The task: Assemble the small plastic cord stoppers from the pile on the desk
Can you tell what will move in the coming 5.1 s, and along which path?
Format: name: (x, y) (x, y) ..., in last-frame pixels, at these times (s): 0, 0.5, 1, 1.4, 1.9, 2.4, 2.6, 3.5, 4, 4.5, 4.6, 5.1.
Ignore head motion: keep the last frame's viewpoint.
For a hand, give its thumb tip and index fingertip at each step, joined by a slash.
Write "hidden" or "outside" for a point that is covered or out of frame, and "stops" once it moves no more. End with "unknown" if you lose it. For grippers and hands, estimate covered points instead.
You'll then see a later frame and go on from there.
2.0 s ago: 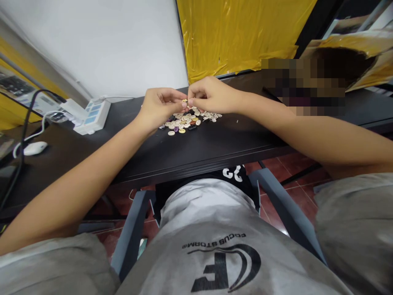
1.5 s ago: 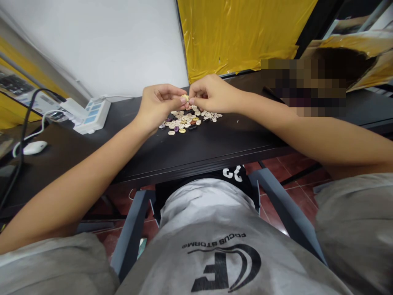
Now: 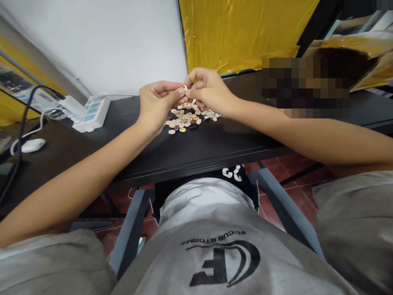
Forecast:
small cream button-like piece: (185, 88) (186, 98) (190, 116) hidden hidden hidden hidden hidden hidden hidden hidden hidden
small cream button-like piece: hidden hidden hidden hidden hidden hidden hidden (184, 102) (186, 100) (186, 99) (186, 96) (184, 87)
left hand: (196, 86)/(182, 89) (195, 99)/(182, 98) (190, 119)/(191, 120) (174, 115)/(179, 109) (181, 113)/(180, 115) (176, 115)/(180, 115) (173, 115)/(180, 116) (188, 107)/(188, 104) (194, 101)/(188, 99) (197, 97)/(188, 98) (196, 94)/(187, 95) (194, 82)/(187, 82)
right hand: (182, 96)/(187, 90) (190, 87)/(193, 89) (203, 113)/(207, 112) (202, 109)/(205, 108) (201, 110)/(202, 111) (201, 111)/(201, 112) (199, 110)/(202, 111) (191, 109)/(194, 108) (190, 107)/(196, 107) (182, 108)/(192, 104) (179, 104)/(192, 101) (180, 87)/(190, 87)

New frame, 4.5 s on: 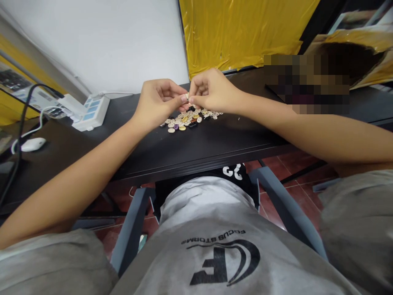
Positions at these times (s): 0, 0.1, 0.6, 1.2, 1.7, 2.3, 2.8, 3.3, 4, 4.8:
small cream button-like piece: (186, 97) (186, 94) (184, 84) (193, 110) hidden hidden hidden hidden hidden hidden
small cream button-like piece: hidden hidden hidden hidden hidden hidden hidden (181, 100) (185, 97) (189, 96)
left hand: (198, 94)/(188, 96) (196, 91)/(187, 93) (194, 79)/(187, 79) (195, 112)/(192, 112) (185, 109)/(191, 108) (180, 112)/(186, 114) (180, 112)/(185, 110) (183, 105)/(186, 101) (197, 97)/(193, 95) (199, 98)/(187, 96)
right hand: (182, 106)/(192, 102) (179, 102)/(192, 98) (180, 84)/(190, 85) (198, 110)/(202, 107) (204, 112)/(212, 110) (200, 105)/(200, 105) (199, 106)/(200, 107) (196, 108)/(197, 108) (191, 105)/(196, 104) (194, 106)/(197, 107)

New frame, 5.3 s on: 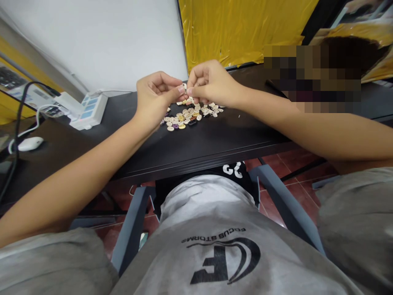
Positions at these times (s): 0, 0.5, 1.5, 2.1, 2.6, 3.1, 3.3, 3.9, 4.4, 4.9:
small cream button-like piece: (184, 87) (185, 84) (181, 82) (183, 93) (191, 106) hidden hidden hidden hidden hidden
thin white stick tool: hidden hidden (190, 73) (199, 85) (205, 95) (204, 91) (204, 92) (203, 92) (192, 91) (188, 93)
left hand: (195, 88)/(180, 86) (193, 88)/(183, 85) (190, 83)/(181, 80) (184, 95)/(183, 94) (190, 106)/(192, 106) (177, 109)/(186, 107) (176, 109)/(185, 106) (173, 109)/(181, 108) (192, 100)/(185, 90) (189, 96)/(183, 91)
right hand: (183, 98)/(191, 95) (176, 89)/(192, 92) (182, 85)/(191, 82) (195, 96)/(202, 97) (205, 109)/(212, 104) (202, 102)/(211, 98) (203, 102)/(210, 100) (200, 105)/(208, 102) (193, 92)/(197, 97) (192, 95)/(195, 99)

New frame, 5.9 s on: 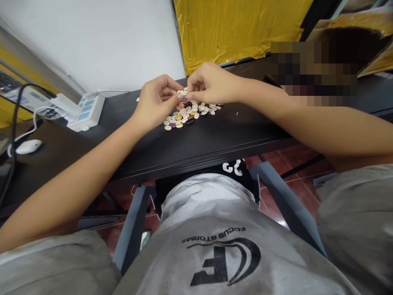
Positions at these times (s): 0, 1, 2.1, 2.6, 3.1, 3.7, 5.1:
small white button-like piece: (181, 94) (181, 93) (182, 92) (186, 102) (180, 85) (179, 80) (178, 84)
thin white stick tool: (186, 96) hidden hidden hidden (185, 87) hidden (183, 85)
left hand: (190, 96)/(182, 93) (192, 96)/(181, 93) (194, 95)/(179, 93) (197, 102)/(183, 102) (192, 81)/(174, 84) (191, 80)/(174, 82) (187, 84)/(178, 83)
right hand: (188, 102)/(194, 102) (183, 101)/(192, 98) (188, 98)/(191, 92) (196, 108)/(191, 100) (189, 97)/(185, 75) (175, 85)/(188, 86) (181, 91)/(185, 86)

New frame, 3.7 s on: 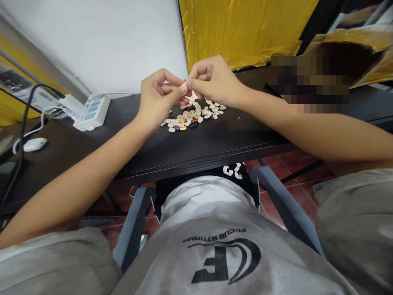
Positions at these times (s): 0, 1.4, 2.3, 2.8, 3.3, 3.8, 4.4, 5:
small white button-like piece: (185, 85) (184, 89) (189, 98) (183, 82) (179, 82) (194, 116) hidden hidden
thin white stick tool: hidden (188, 90) (193, 96) (188, 81) (185, 82) (203, 93) (204, 95) (205, 97)
left hand: (197, 86)/(180, 87) (192, 89)/(184, 88) (200, 96)/(188, 97) (195, 81)/(181, 82) (188, 83)/(178, 82) (196, 119)/(195, 119) (176, 110)/(182, 108) (182, 110)/(190, 111)
right hand: (181, 89)/(193, 91) (186, 95)/(191, 91) (190, 107)/(191, 93) (183, 91)/(184, 82) (185, 82)/(192, 82) (203, 100)/(203, 106) (202, 103)/(208, 107) (202, 108)/(205, 111)

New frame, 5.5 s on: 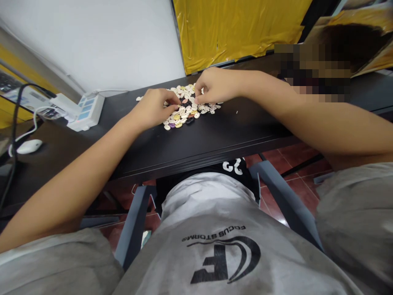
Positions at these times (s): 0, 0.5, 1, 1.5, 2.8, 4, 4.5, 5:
small yellowish button-like piece: hidden hidden (181, 94) (182, 92) (181, 89) (176, 80) (189, 110) hidden
thin white stick tool: (201, 92) (201, 92) (193, 85) hidden (186, 90) (183, 74) hidden hidden
left hand: (177, 108)/(182, 109) (177, 107)/(181, 109) (189, 98)/(181, 100) (192, 93)/(187, 99) (192, 90)/(182, 88) (186, 81)/(176, 80) (188, 113)/(189, 114) (178, 105)/(186, 104)
right hand: (198, 105)/(202, 106) (198, 106)/(201, 106) (192, 92)/(194, 95) (189, 94)/(193, 93) (178, 98)/(182, 87) (184, 74)/(191, 75) (199, 110)/(209, 108) (196, 94)/(202, 99)

